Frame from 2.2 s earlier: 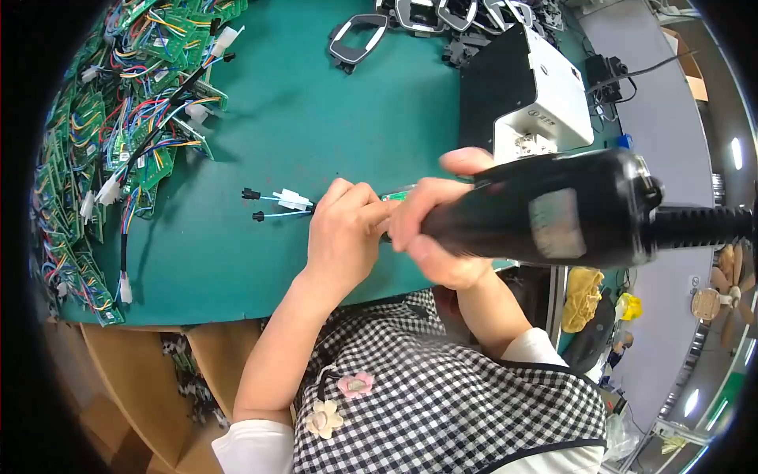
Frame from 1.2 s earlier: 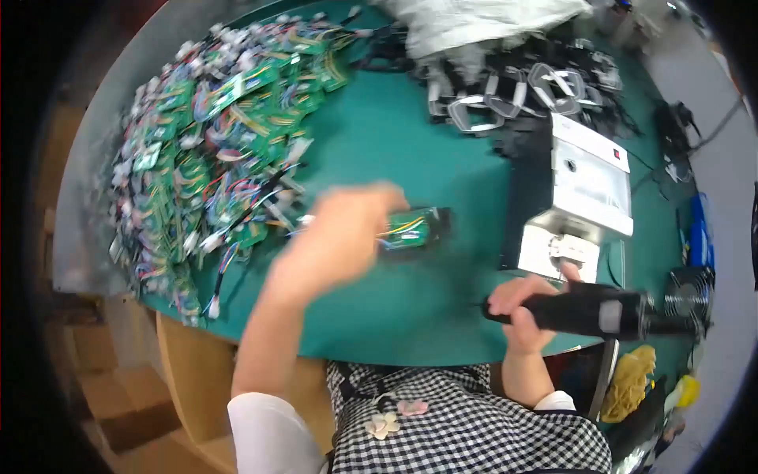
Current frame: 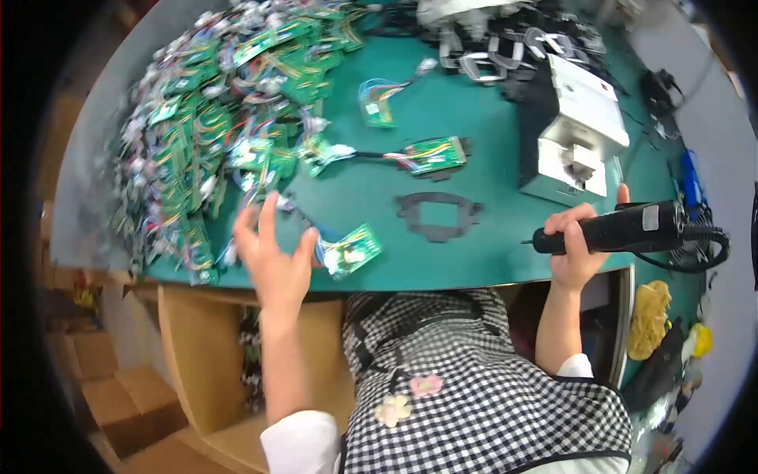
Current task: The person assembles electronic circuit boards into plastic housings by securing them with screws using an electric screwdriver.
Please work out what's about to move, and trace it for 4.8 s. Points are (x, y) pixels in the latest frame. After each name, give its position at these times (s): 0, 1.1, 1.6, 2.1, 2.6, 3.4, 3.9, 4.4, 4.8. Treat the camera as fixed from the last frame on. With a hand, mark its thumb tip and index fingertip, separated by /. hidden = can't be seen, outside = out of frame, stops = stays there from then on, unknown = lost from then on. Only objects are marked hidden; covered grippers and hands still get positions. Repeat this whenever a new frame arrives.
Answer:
black electric screwdriver: (614, 230) (616, 179) (563, 143) (682, 182) (619, 204) (654, 202) (630, 193) (534, 133) (466, 114)
black and silver plastic housing: (438, 216) (454, 224) (445, 226) (457, 225) (474, 217) (477, 217) (475, 226) (465, 243) (471, 244)
green circuit board with wires: (352, 251) (437, 214) (438, 220) (444, 222) (463, 216) (464, 217) (468, 223) (461, 231) (459, 239)
left hand: (312, 236)/(282, 204) (415, 238)/(423, 199) (420, 247)/(427, 205) (426, 249)/(426, 208) (444, 244)/(445, 202) (440, 247)/(450, 203) (442, 252)/(445, 222) (447, 247)/(451, 226) (448, 251)/(456, 226)
right hand: (572, 221)/(621, 187) (563, 174)/(606, 132) (480, 174)/(505, 126) (656, 159)/(694, 139) (565, 197)/(613, 154) (611, 189)/(658, 151) (586, 182)/(632, 136) (447, 170)/(473, 115) (423, 184)/(427, 131)

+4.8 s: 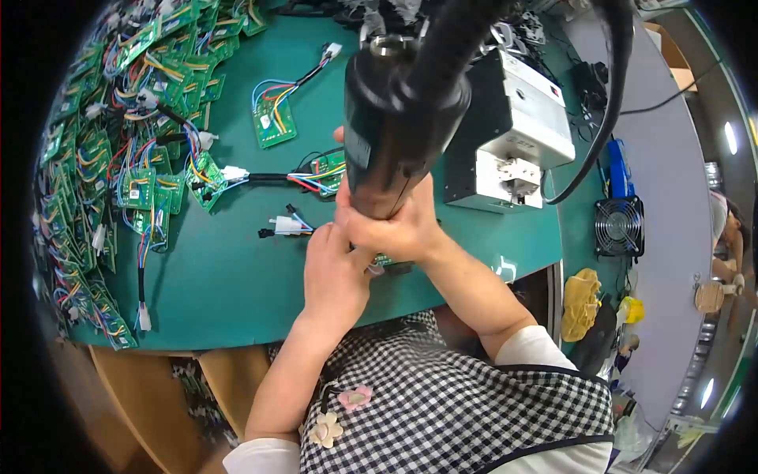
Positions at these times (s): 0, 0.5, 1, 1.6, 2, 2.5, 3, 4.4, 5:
black electric screwdriver: (397, 124) (614, 164) (524, 252) (478, 248) (553, 222) (536, 224) (558, 227) (552, 202) (508, 191)
black and silver plastic housing: (397, 265) (398, 241) (400, 232) (374, 199) (355, 174) stops
green circuit board with wires: (381, 257) (390, 236) (391, 232) (372, 228) (343, 170) stops
green circuit board with wires: (274, 121) (274, 121) (274, 121) (274, 121) (274, 121) (274, 121) (274, 121) (370, 256) (375, 253)
black and silver plastic housing: (401, 54) (401, 54) (401, 54) (401, 54) (401, 54) (384, 38) hidden (384, 249) (378, 252)
left hand: (369, 269)/(377, 243) (355, 256)/(364, 237) (366, 245)/(375, 234) (366, 247)/(373, 248) (306, 194)/(316, 170) (378, 29)/(389, 28) (395, 224)/(414, 215) (365, 286)/(349, 247) (369, 285)/(354, 243)
right hand: (341, 217)/(345, 146) (570, 159)/(611, 127) (447, 252)/(527, 174) (376, 286)/(383, 197) (493, 231)/(531, 164) (471, 245)/(501, 183) (525, 236)/(548, 185) (493, 207)/(551, 142) (396, 222)/(414, 162)

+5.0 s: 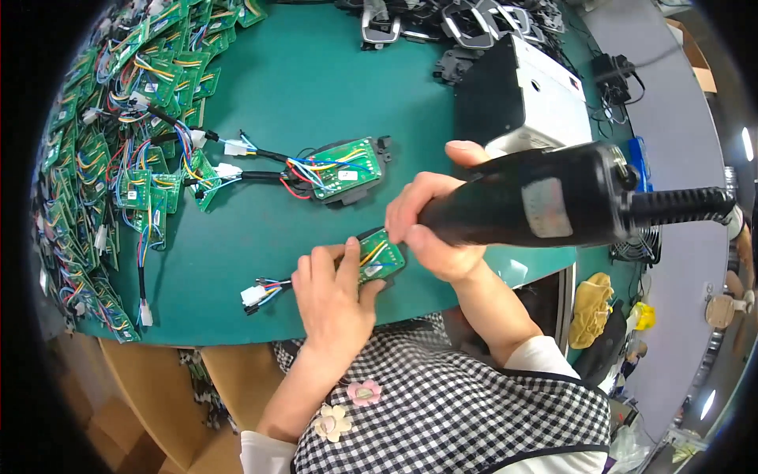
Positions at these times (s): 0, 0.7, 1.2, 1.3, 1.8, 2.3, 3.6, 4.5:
black electric screwdriver: (521, 201) (598, 252) (535, 231) (527, 243) (653, 206) (535, 215) (566, 294) (569, 302)
green circuit board with wires: (378, 256) (390, 247) (386, 250) (384, 249) (380, 247) (383, 254) (396, 243) (389, 252)
black and silver plastic housing: (381, 256) (408, 250) (394, 254) (395, 254) (401, 248) (389, 274) (408, 250) (375, 120)
left hand: (372, 288)/(356, 246) (369, 278)/(367, 241) (367, 285)/(367, 249) (369, 282)/(368, 250) (357, 285)/(350, 248) (366, 281)/(363, 262) (363, 258)/(374, 247) (394, 299)/(393, 292)
right hand: (396, 231)/(416, 166) (539, 252)/(601, 184) (440, 262)/(451, 190) (427, 271)/(440, 193) (612, 181)/(655, 153) (408, 240)/(477, 128) (501, 302)/(579, 205) (551, 320)/(605, 218)

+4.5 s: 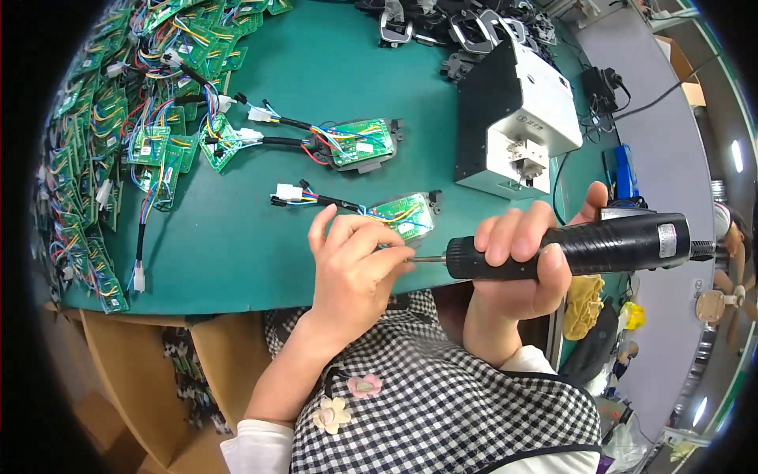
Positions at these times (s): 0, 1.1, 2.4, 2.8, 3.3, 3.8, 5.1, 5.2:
black electric screwdriver: (574, 248) (508, 215) (547, 213) (549, 204) (552, 216) (630, 203) (537, 204) (534, 203)
green circuit board with wires: (403, 218) (394, 209) (378, 95) stops
black plastic housing: hidden hidden hidden (373, 218) (362, 222) (362, 222) (382, 239) (382, 239)
black and silver plastic housing: hidden hidden hidden (358, 106) (353, 157) stops
black and silver plastic housing: hidden hidden (374, 44) (339, 35) (329, 46) stops
green circuit board with wires: (219, 142) (219, 142) (219, 142) (219, 142) (225, 135) (360, 211) (384, 223) (385, 224)
left hand: (404, 266)/(404, 256) (374, 232)/(388, 228) (367, 30)/(385, 25) (356, 203)/(389, 182) (201, 145)/(229, 113) (332, 242)/(345, 184) (359, 235)/(370, 205) (359, 235)/(370, 205)
right hand: (563, 255)/(598, 180) (392, 252)/(430, 148) (477, 230)/(514, 169) (507, 212)/(529, 164) (499, 208)/(540, 165) (591, 172)/(631, 157) (425, 200)/(466, 127) (424, 205)/(464, 127)

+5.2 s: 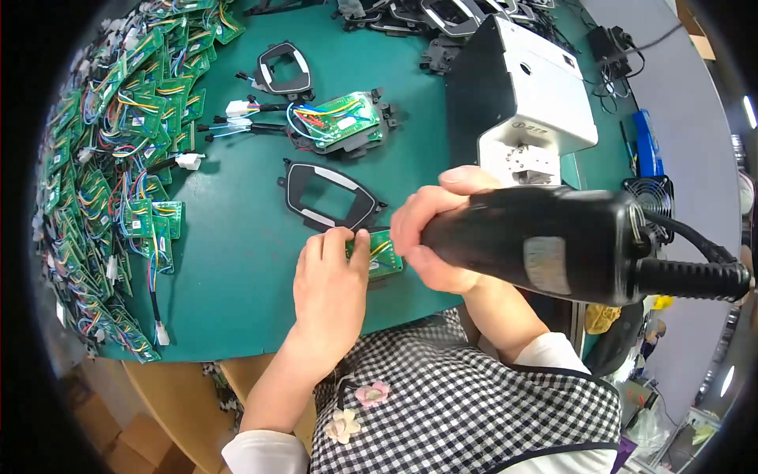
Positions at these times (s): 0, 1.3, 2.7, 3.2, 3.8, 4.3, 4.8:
black electric screwdriver: (533, 241) (544, 225) (657, 193) (543, 215) (443, 173) (651, 195) (526, 281)
black plastic housing: (385, 260) (395, 245) (409, 240) (412, 255) (408, 270) (408, 240) (416, 234)
green circuit board with wires: (379, 255) (393, 247) (399, 246) (398, 248) (392, 267) (397, 244) (400, 241)
left hand: (355, 268)/(362, 236) (375, 282)/(374, 238) (375, 278)/(370, 251) (386, 273)/(381, 253) (382, 275)/(380, 255) (372, 269)/(364, 211) (384, 270)/(373, 215)
right hand: (409, 246)/(440, 157) (431, 250)/(447, 181) (604, 175)/(651, 128) (431, 238)/(510, 126) (369, 243)/(373, 202) (600, 188)/(644, 138) (414, 285)/(498, 189)

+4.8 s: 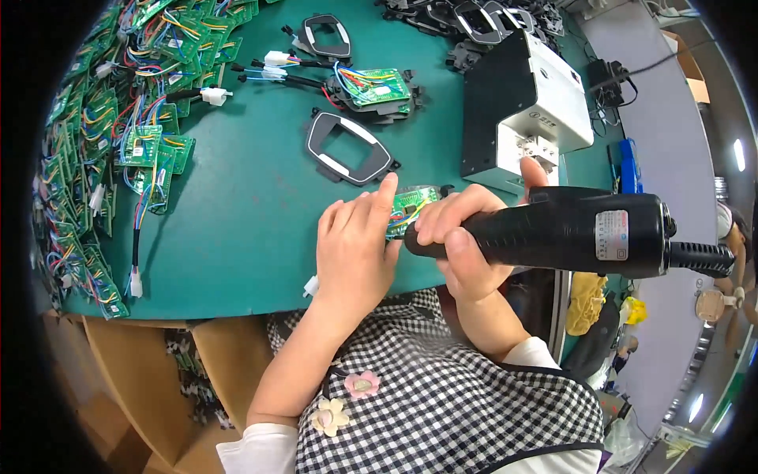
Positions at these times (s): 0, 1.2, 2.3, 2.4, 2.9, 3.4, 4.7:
black electric screwdriver: (545, 231) (358, 196) (268, 164) (273, 165) (655, 197) (645, 161) (487, 174)
black plastic housing: (424, 207) (394, 85) stops
black and silver plastic housing: (348, 149) (328, 143) (360, 212) (363, 216) (385, 229) (385, 229) (390, 233)
green circuit board with wires: (412, 209) (380, 75) stops
green circuit board with wires: hidden hidden (154, 214) (154, 218) (389, 215) (369, 195) (394, 226)
left hand: (387, 240)/(393, 177) (248, 97)/(258, 45) (174, 235)/(145, 212) (173, 238)/(143, 213) (370, 245)/(374, 200) (352, 234)/(352, 179) (377, 252)/(385, 210)
right hand: (442, 231)/(521, 154) (408, 197)/(373, 139) (325, 183)/(281, 157) (329, 177)/(276, 135) (624, 171)/(655, 146) (592, 172)/(621, 101) (425, 204)/(451, 132)

